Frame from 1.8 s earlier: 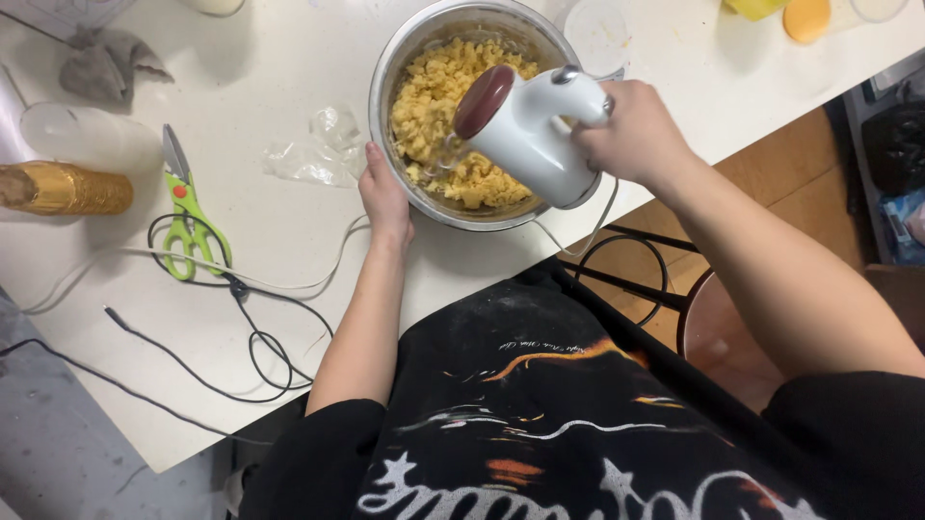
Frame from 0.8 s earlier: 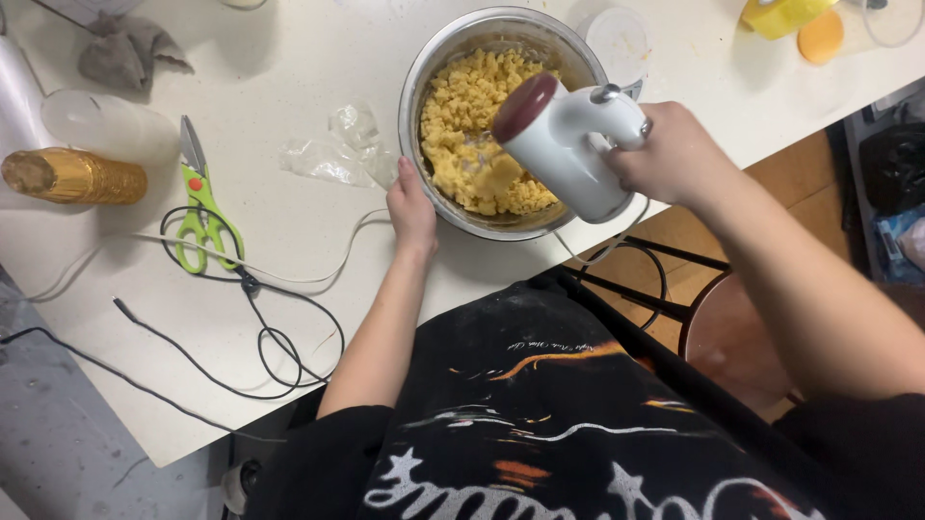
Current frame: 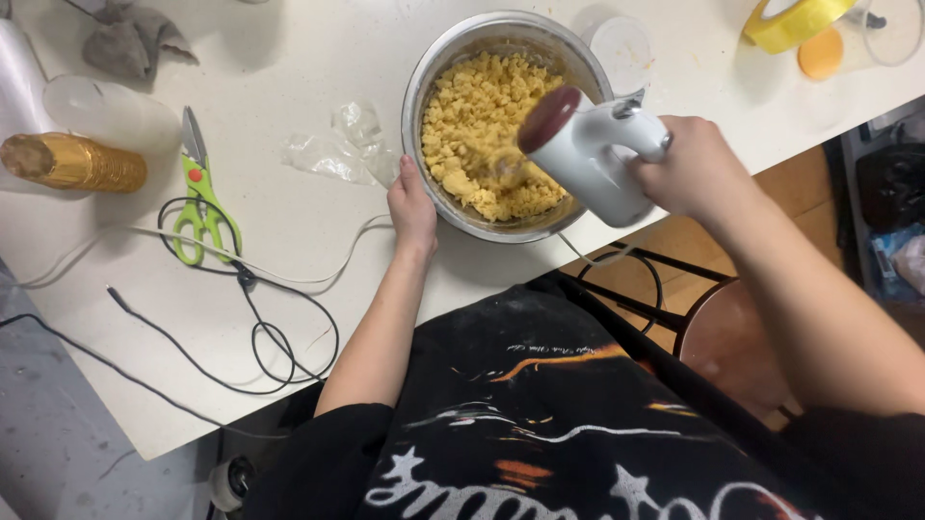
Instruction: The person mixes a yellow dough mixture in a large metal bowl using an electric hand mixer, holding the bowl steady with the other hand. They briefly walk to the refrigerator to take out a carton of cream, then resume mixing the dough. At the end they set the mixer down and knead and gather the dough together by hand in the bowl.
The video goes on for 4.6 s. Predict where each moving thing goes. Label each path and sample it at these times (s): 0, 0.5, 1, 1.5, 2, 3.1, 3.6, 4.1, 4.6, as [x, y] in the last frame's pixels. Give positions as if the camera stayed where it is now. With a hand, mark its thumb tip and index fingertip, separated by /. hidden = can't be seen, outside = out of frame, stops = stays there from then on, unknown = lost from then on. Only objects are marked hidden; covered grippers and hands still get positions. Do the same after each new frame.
white and maroon electric hand mixer: [590, 152] [571, 141] [579, 139] [622, 150] [606, 63] [589, 189] [561, 48] [583, 66] [592, 35]
large metal bowl: [509, 127] [509, 126] [509, 126] [507, 128] [512, 129] [514, 133] [521, 134] [525, 132] [528, 131]
left hand: [403, 160]/[433, 160] [402, 160]/[434, 161] [403, 160]/[435, 161] [403, 161]/[437, 163] [405, 164]/[435, 164] [404, 168]/[430, 161] [411, 163]/[437, 159] [419, 158]/[448, 158] [420, 155]/[451, 156]
right hand: [630, 165]/[633, 153] [610, 160]/[610, 148] [623, 159]/[622, 147] [673, 157]/[675, 146] [659, 62]/[665, 50] [619, 200]/[618, 188] [605, 34]/[627, 20] [617, 57]/[622, 25] [643, 13]/outside

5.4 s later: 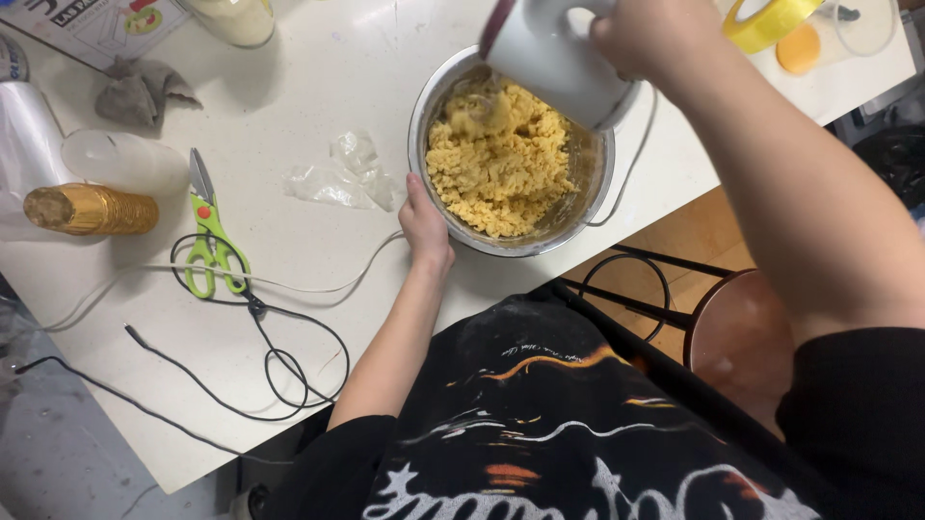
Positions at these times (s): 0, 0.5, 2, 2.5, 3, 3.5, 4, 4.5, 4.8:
white and maroon electric hand mixer: [558, 55] [575, 61] [539, 74] [568, 143] [620, 167] [605, 111] [591, 161] [547, 154] [580, 168]
left hand: [409, 175]/[440, 175] [404, 177]/[431, 174] [403, 179]/[434, 179] [411, 188]/[441, 187] [411, 188]/[443, 189] stops
right hand: [597, 38]/[610, 33] [613, 44]/[627, 18] [579, 60]/[585, 42] [606, 146]/[609, 135] [659, 171]/[674, 159] [653, 109]/[659, 92] [626, 165]/[632, 154] [588, 170]/[583, 155] [622, 174]/[621, 161]

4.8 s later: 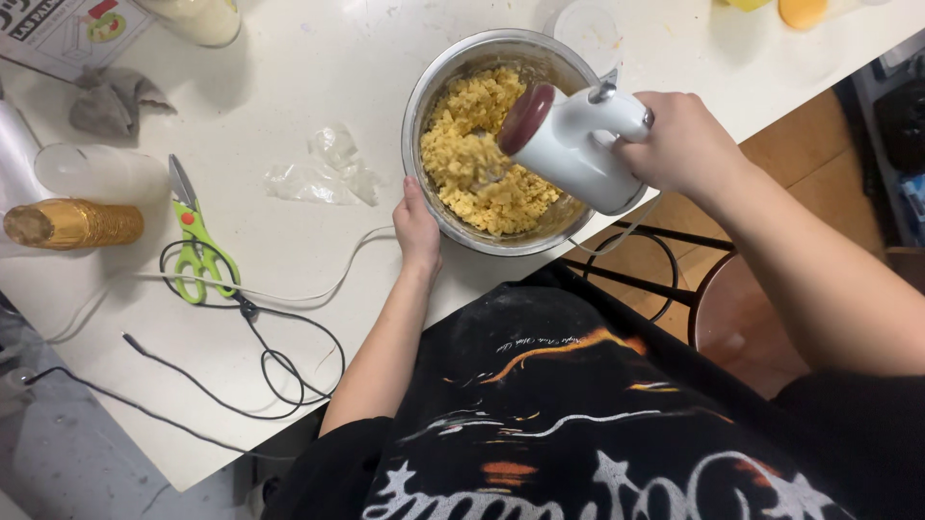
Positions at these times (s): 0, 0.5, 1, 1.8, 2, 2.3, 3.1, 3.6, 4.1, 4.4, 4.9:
white and maroon electric hand mixer: [575, 144] [555, 158] [562, 163] [622, 150] [639, 170] [618, 197] [575, 198] [576, 205] [646, 182] [572, 143] [567, 73]
right hand: [620, 148]/[619, 133] [600, 168]/[600, 152] [605, 178]/[601, 159] [664, 173]/[669, 158] [682, 180]/[686, 166] [657, 205]/[653, 192] [619, 215]/[610, 204] [618, 232]/[610, 217] [691, 186]/[697, 172] [622, 141]/[623, 133] [619, 61]/[620, 47]

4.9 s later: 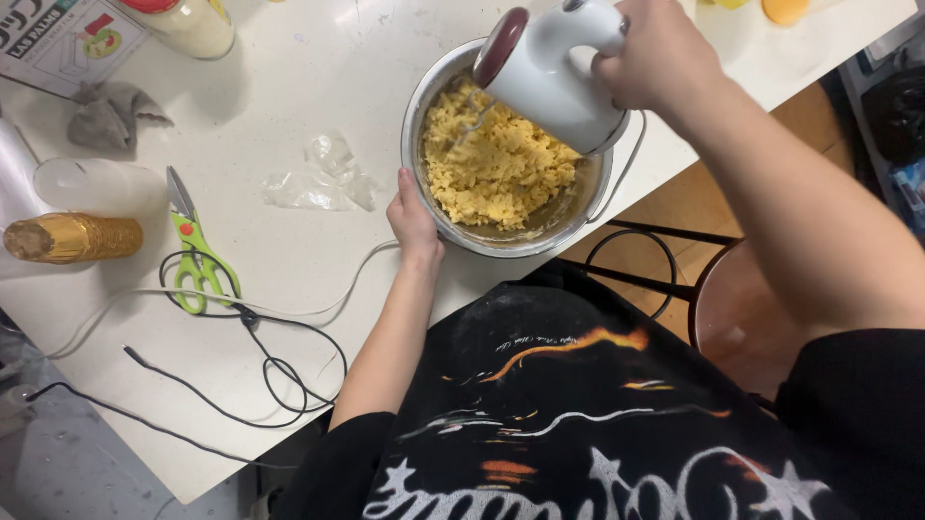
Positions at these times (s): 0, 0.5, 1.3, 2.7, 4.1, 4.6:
white and maroon electric hand mixer: [554, 77] [633, 125] [545, 66] [594, 151] [333, 260] [207, 227]
left hand: [401, 172]/[432, 173] [399, 176]/[430, 178] [403, 168]/[434, 171] [393, 205]/[387, 195] [373, 301]/[349, 276] [266, 259]/[237, 248]
right hand: [604, 64]/[605, 50] [674, 129]/[679, 125] [589, 50]/[599, 31] [660, 87]/[640, 134] [550, 190]/[515, 170] [560, 142]/[553, 122]

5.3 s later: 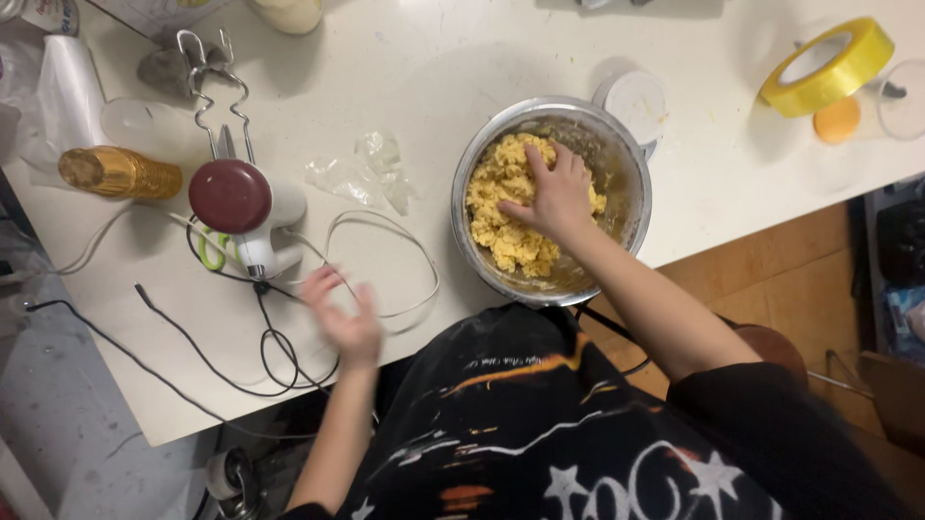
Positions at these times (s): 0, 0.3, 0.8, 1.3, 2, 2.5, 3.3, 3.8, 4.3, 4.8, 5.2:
yellow dough: [520, 205] [524, 211] [549, 209] [551, 218] [557, 229] [568, 246] [554, 207] [569, 218] [559, 210] [559, 219] [583, 232]
large metal bowl: [551, 201] [550, 200] [566, 201] [565, 191] [564, 192] [575, 199] [572, 190] stops
left hand: [361, 284]/[336, 275] [469, 210]/[444, 183] [465, 201]/[448, 180] [461, 195]/[445, 176] [454, 184]/[435, 166] [473, 188]/[458, 166] [468, 183]/[451, 160] [461, 185]/[448, 168] [457, 200]/[450, 182] [446, 185]/[437, 167] [447, 187]/[440, 171]
right hand: [498, 205]/[526, 143] [490, 210]/[518, 136] [516, 271]/[512, 206] [506, 229]/[487, 184] [495, 195]/[486, 177] [562, 271]/[513, 212] [558, 220]/[536, 172] [519, 242]/[512, 165] [492, 246]/[484, 192] [469, 175]/[468, 165] [515, 251]/[497, 188]

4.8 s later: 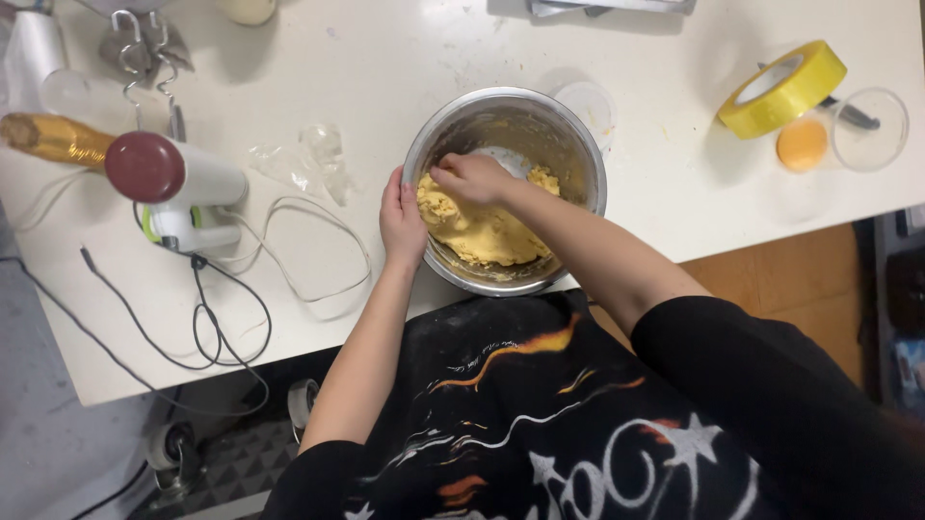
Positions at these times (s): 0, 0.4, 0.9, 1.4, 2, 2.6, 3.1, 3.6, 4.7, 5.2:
yellow dough: [487, 222] [489, 234] [489, 232] [508, 194] [499, 221] [510, 190] [496, 203] [500, 178] [511, 238] [523, 203]
large metal bowl: [504, 192] [504, 197] [504, 200] [510, 196] [504, 191] [503, 186] [504, 185] [503, 188] [518, 207] [519, 202]
left hand: [407, 185]/[403, 167] [408, 187]/[404, 171] [407, 193]/[401, 180] [415, 193]/[407, 173] [403, 184]/[403, 165] [403, 185]/[398, 167] [406, 183]/[402, 166] [404, 190]/[396, 172] [420, 192]/[418, 179] [420, 192]/[420, 183]
right hand: [427, 177]/[434, 167] [463, 255]/[453, 191] [459, 235]/[450, 185] [486, 159]/[493, 142] [462, 232]/[442, 221] [535, 206]/[513, 167] [463, 216]/[464, 160] [470, 243]/[450, 199] [517, 290]/[467, 228] [520, 218]/[523, 153]

